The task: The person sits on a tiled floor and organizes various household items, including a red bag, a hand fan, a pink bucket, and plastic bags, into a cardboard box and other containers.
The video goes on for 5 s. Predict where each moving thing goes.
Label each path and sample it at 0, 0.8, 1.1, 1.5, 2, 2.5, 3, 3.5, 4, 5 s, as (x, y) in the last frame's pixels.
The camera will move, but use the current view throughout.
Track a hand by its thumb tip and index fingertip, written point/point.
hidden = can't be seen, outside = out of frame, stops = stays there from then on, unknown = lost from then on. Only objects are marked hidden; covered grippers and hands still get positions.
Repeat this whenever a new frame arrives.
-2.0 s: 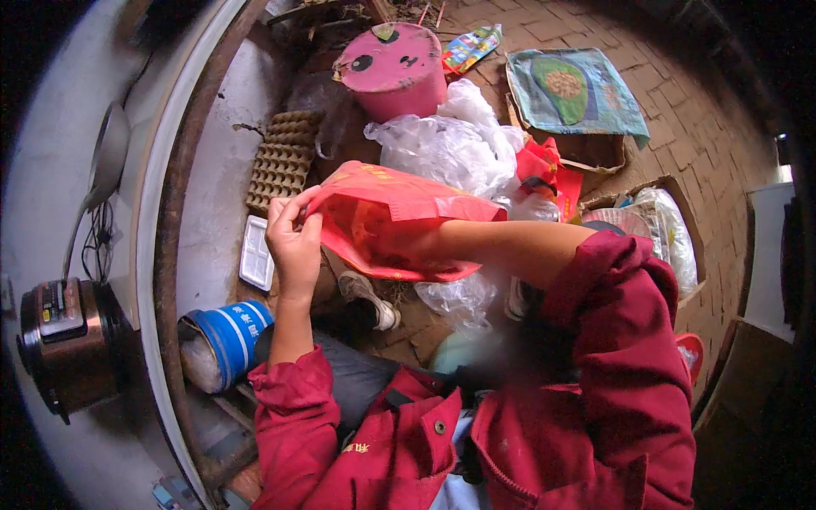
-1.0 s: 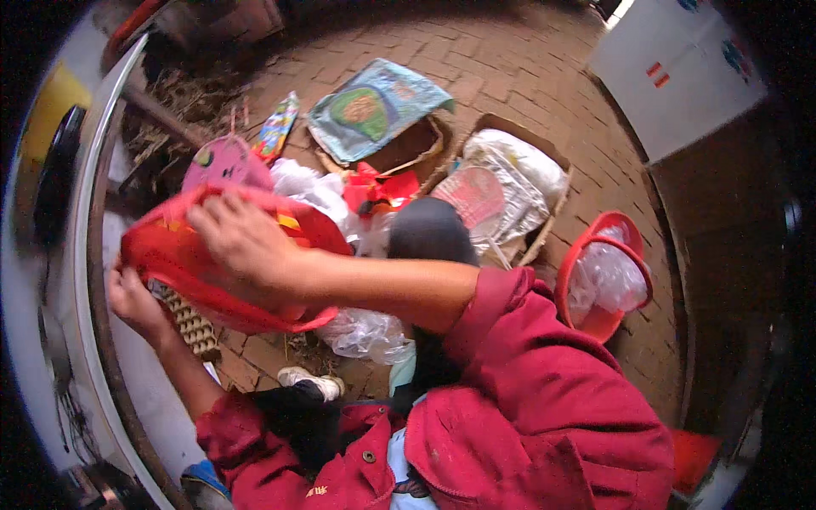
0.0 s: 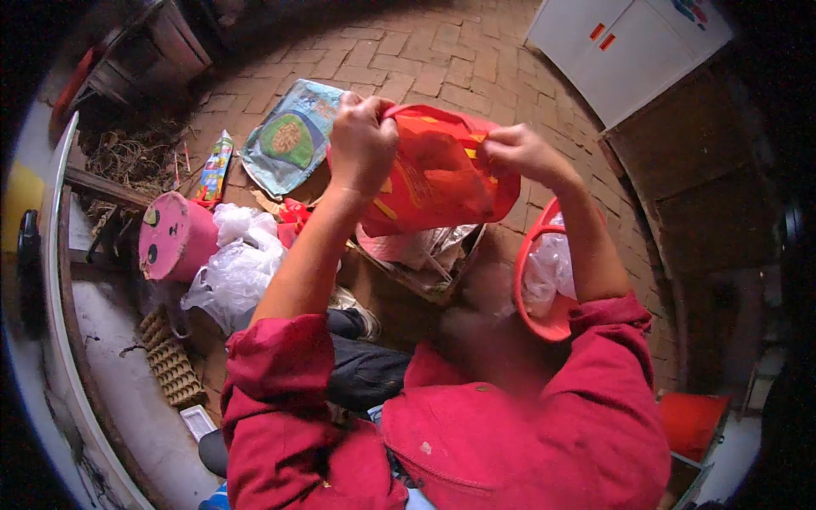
red bag with yellow print: (433, 172) (420, 201) (415, 214) (417, 228) (417, 231) (413, 217) (412, 206) (374, 203) (357, 191) (406, 214)
pink hand fan: (395, 242) hidden hidden hidden hidden hidden hidden hidden hidden (400, 112)
left hand: (386, 117)/(390, 108) (443, 253)/(430, 202) (445, 292)/(437, 248) (443, 301)/(437, 263) (421, 284)/(407, 242) (438, 258)/(393, 230) (372, 226)/(363, 201) (298, 204)/(299, 191) (279, 200)/(290, 185) (461, 237)/(454, 208)
right hand: (485, 151)/(490, 160) (467, 201)/(454, 183) (442, 167)/(435, 127) (417, 204)/(417, 180) (420, 219)/(419, 192) (469, 212)/(477, 212) (461, 193)/(469, 191) (452, 241)/(456, 240) (433, 276)/(435, 269) (431, 172)/(456, 166)

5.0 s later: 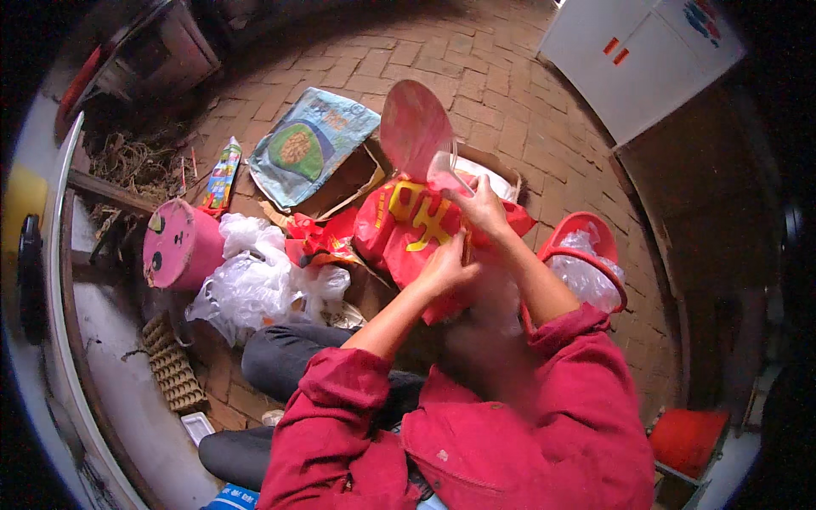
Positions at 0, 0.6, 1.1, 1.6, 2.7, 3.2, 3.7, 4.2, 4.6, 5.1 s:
red bag with yellow print: (421, 236) (428, 249) (424, 264) (414, 244) (428, 241) (422, 242) (437, 248) (430, 242) (421, 250) (431, 242)
pink hand fan: (418, 130) (436, 177) (442, 195) (392, 163) (265, 214) (257, 221) (259, 229) (261, 232) (266, 233) (302, 205)
left hand: (477, 263)/(470, 232) (442, 302)/(428, 271) (433, 311)/(428, 285) (415, 279)/(408, 255) (295, 242)/(309, 240) (291, 244)/(305, 242) (289, 248)/(302, 247) (300, 247)/(308, 246) (311, 249)/(323, 248) (334, 242)/(347, 246)
right hand: (448, 194)/(473, 188) (465, 236)/(476, 222) (464, 251)/(472, 236) (433, 216)/(433, 212) (390, 251)/(401, 217) (429, 279)/(424, 227) (454, 303)/(451, 263) (449, 296)/(447, 257) (420, 246)/(420, 214) (417, 254)/(419, 223)

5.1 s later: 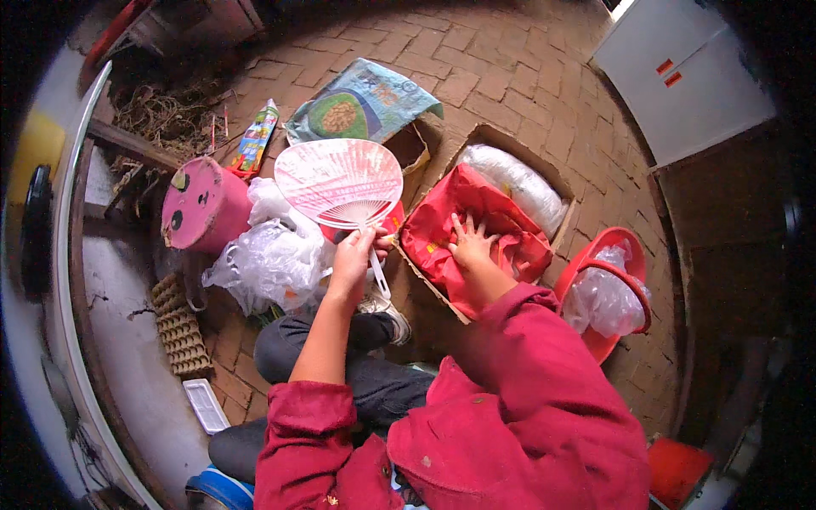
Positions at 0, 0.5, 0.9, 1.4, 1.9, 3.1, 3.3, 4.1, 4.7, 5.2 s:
red bag with yellow print: (465, 236) (481, 241) (454, 265) (457, 248) stops
pink hand fan: (339, 184) (394, 196) (477, 215) (474, 214) (465, 211) (464, 221) (462, 220) (444, 192) (202, 255) (207, 271)
light blue woven sack: (357, 108) (357, 108) (357, 108) (357, 108) (357, 108) (357, 108) (357, 108) (357, 108) (357, 108) (336, 114)
left hand: (370, 229)/(383, 233) (404, 248)/(413, 259) (452, 267)/(435, 251) (444, 253)/(439, 250) (451, 262)/(446, 259) (453, 297)/(444, 283) (445, 300)/(439, 282) (431, 259)/(422, 262) (218, 308)/(227, 311) (232, 319)/(240, 321)
right hand: (449, 246)/(456, 214) (440, 241)/(448, 213) (491, 244)/(504, 208) (455, 254)/(464, 218) (452, 251)/(460, 218) (447, 232)/(437, 216) (448, 238)/(438, 213) (435, 257)/(435, 260) (374, 156)/(385, 160) (385, 106)/(388, 110)

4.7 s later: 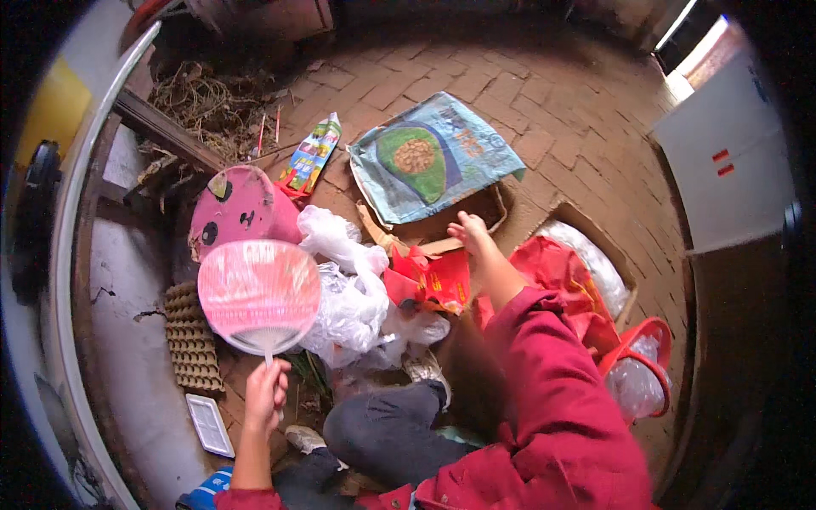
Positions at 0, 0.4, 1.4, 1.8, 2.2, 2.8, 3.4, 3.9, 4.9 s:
pink hand fan: (259, 296) (257, 308) (251, 317) (435, 255) (427, 309) (448, 297) (447, 274) (545, 261) (555, 299)
light blue woven sack: (430, 157) (424, 154) (600, 313) (560, 330) (569, 317) (555, 320) (557, 312) (568, 311) (555, 355)
left hand: (274, 363)/(284, 368) (284, 372)/(293, 376) (289, 394)/(301, 396) (463, 341)/(456, 345) (463, 346)/(455, 349) (471, 348)/(464, 356) (478, 351)/(480, 355) (540, 331)/(535, 331) (504, 331)/(502, 312)
right hand: (455, 210)/(462, 214) (474, 157)/(474, 160) (632, 338)/(626, 324) (587, 368)/(584, 353) (580, 359)/(578, 350) (544, 386)/(544, 373) (549, 349)/(541, 323) (515, 379)/(514, 372) (495, 391)/(502, 371)

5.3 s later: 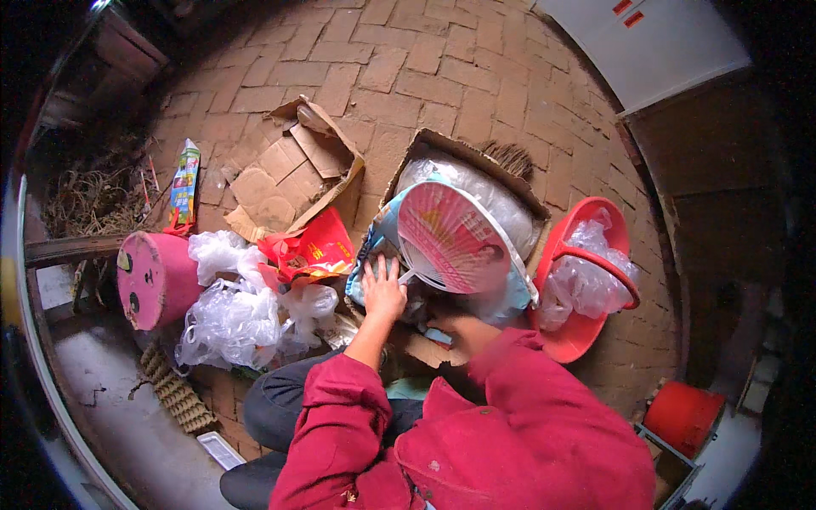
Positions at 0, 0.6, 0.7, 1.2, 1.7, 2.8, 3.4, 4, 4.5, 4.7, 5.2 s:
pink hand fan: (453, 237) (428, 224) (428, 217) (335, 220) (334, 220) (413, 218) (415, 204) (301, 228) (239, 292) (242, 249) (289, 210)
light blue woven sack: (465, 293) (477, 271) (472, 276) (439, 236) (428, 239) (442, 272) (418, 262) (442, 246) (438, 235) (432, 235) (437, 254)
left hand: (402, 286)/(394, 260) (398, 278)/(387, 258) (394, 278)/(385, 258) (395, 268)/(385, 250) (392, 269)/(380, 249) (415, 303)/(406, 290) (421, 327)/(420, 289) (371, 267)/(387, 266) (302, 272)/(314, 264) (306, 269)/(306, 254) (331, 259)/(328, 264)
right hand: (423, 328)/(423, 303) (452, 297)/(455, 283) (469, 270)/(476, 252) (451, 212)/(479, 185) (441, 205)/(465, 182) (413, 276)/(417, 281) (446, 278)/(452, 260) (384, 316)/(391, 287) (406, 310)/(410, 276) (413, 314)/(401, 289) (476, 348)/(470, 327)

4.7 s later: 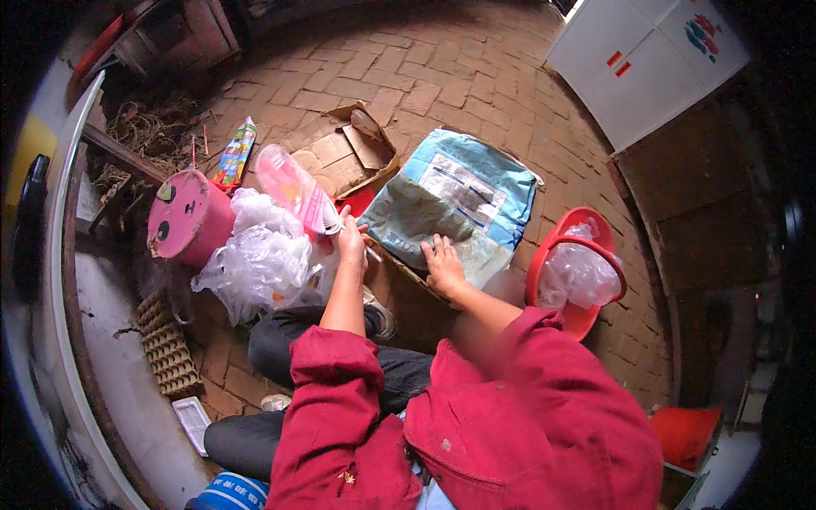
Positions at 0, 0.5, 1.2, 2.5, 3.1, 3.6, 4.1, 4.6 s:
pink hand fan: (298, 190) (344, 169) (332, 168) (309, 192) (371, 190) (380, 200) (390, 213) (400, 211)
light blue woven sack: (453, 207) (457, 214) (450, 212) (469, 166) (466, 204) (460, 213) (470, 212) (458, 219)
left hand: (350, 215)/(349, 208) (370, 214)/(365, 222) (369, 219)/(357, 224) (361, 221)/(362, 229) (395, 231)/(400, 235) (411, 238)/(409, 241) (422, 245)/(414, 247) (421, 246)/(417, 245)
right hand: (431, 273)/(425, 245) (487, 290)/(484, 262) (502, 292)/(514, 282) (504, 106)/(500, 105) (479, 150)/(487, 130) (457, 182)/(460, 167) (425, 176)/(434, 153) (427, 174)/(438, 163)

